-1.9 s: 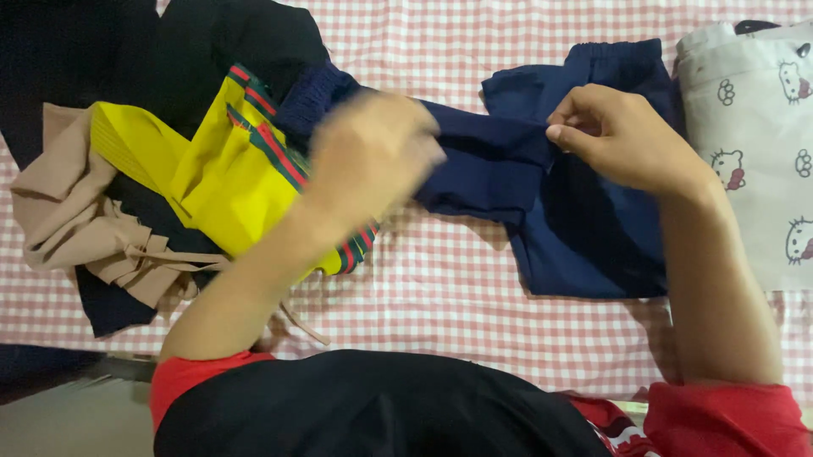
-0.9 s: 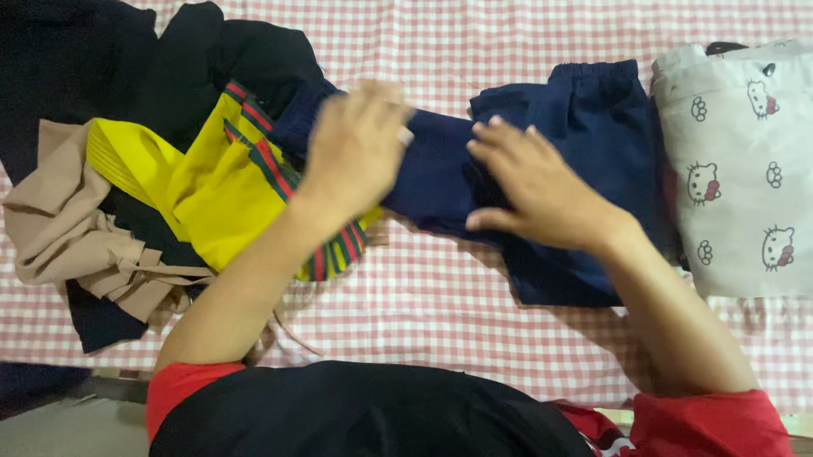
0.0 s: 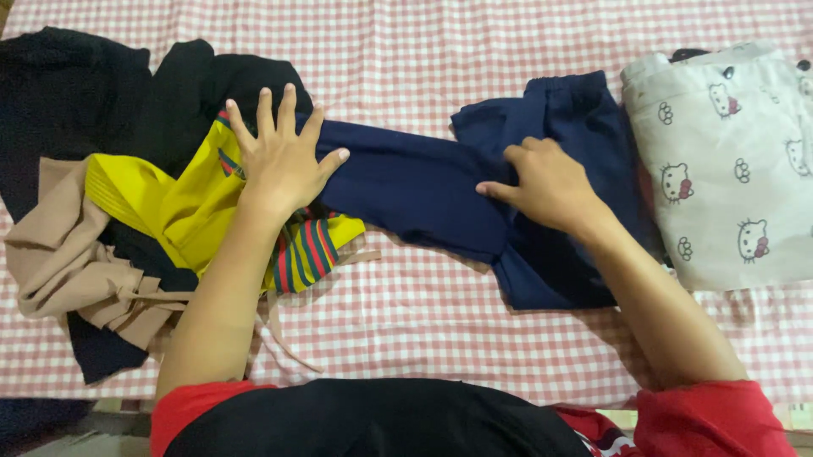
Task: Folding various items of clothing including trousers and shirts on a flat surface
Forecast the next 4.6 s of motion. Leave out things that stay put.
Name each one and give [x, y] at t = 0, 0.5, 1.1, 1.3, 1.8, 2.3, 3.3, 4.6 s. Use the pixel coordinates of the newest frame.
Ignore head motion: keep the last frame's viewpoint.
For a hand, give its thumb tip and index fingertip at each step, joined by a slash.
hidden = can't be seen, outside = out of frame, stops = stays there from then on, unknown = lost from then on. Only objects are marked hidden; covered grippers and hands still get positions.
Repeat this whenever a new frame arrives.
navy shorts folded lengthwise: [400, 184] [404, 262] [513, 203] [554, 169] [576, 198] [580, 188] stops
left hand: [347, 147]/[321, 107] [379, 270]/[423, 230] [409, 124]/[425, 130] [528, 48]/[579, 39] [593, 82]/[608, 63] [613, 140]/[621, 135] [574, 157]/[594, 140] [574, 157]/[590, 141]
right hand: [480, 191]/[512, 174] [457, 289]/[429, 257] [624, 294]/[658, 274] [605, 304]/[625, 286] [610, 306]/[628, 291] [555, 250]/[563, 210] [514, 188]/[529, 190] [518, 185]/[533, 194]

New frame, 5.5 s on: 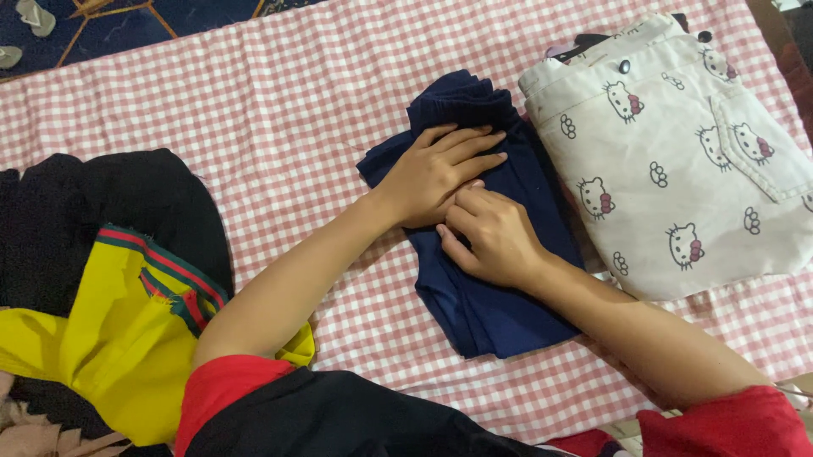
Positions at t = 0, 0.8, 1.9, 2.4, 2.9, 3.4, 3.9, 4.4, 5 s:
navy shorts folded lengthwise: [502, 203] [502, 203] [502, 203] [499, 195] [496, 199] [488, 229] hidden [807, 192] [774, 169]
wider folded navy shorts: [434, 279] [434, 279] [434, 279] [434, 281] [433, 277] [432, 267] [607, 419] [621, 178] [600, 133]
left hand: [488, 183]/[503, 159] [488, 184]/[503, 160] [480, 174]/[499, 155] [465, 147]/[417, 120] [473, 167]/[438, 133] [468, 149]/[436, 108] [575, 419]/[603, 324] [689, 14]/outside [625, 5]/outside
right hand: [438, 224]/[458, 232] [436, 224]/[458, 231] [439, 223]/[457, 231] [436, 223]/[461, 237] [437, 223]/[460, 239] [482, 212]/[548, 179] unknown

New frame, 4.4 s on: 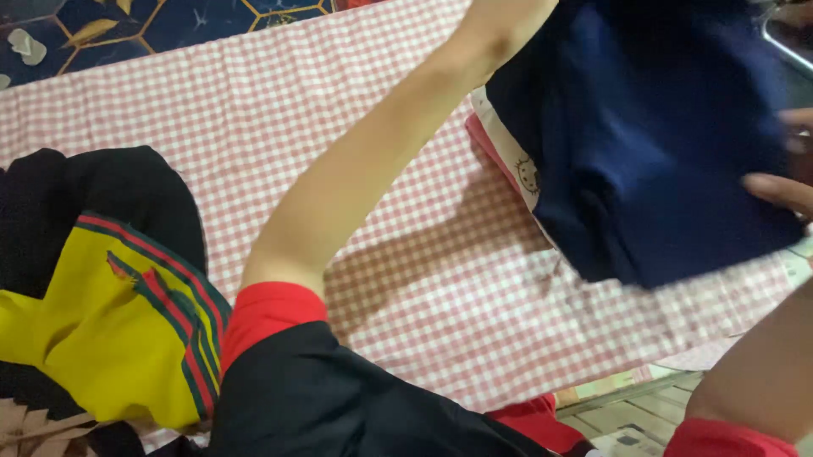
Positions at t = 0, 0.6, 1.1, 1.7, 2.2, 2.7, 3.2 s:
navy shorts folded lengthwise: [667, 140] [626, 113] [352, 212] stops
wider folded navy shorts: [559, 165] [542, 129] [510, 86] stops
yellow garment with red and green stripes: [114, 324] [114, 324] [114, 324] [141, 342] [226, 295] [129, 361] [129, 361]
small black garment: [121, 188] [121, 188] [121, 188] [121, 188] [136, 248] [169, 222] [365, 119]
left hand: [568, 9]/[560, 5] [540, 15]/outside [430, 151]/[415, 117] [138, 315]/[94, 286] [147, 247]/[85, 227] [160, 244]/[98, 157] outside
right hand: [728, 181]/[734, 127] [691, 119]/[745, 47] [498, 158]/[509, 93] [300, 294]/[284, 247] [324, 241]/[298, 219] [256, 288]/[211, 178] [346, 142]/[347, 75]

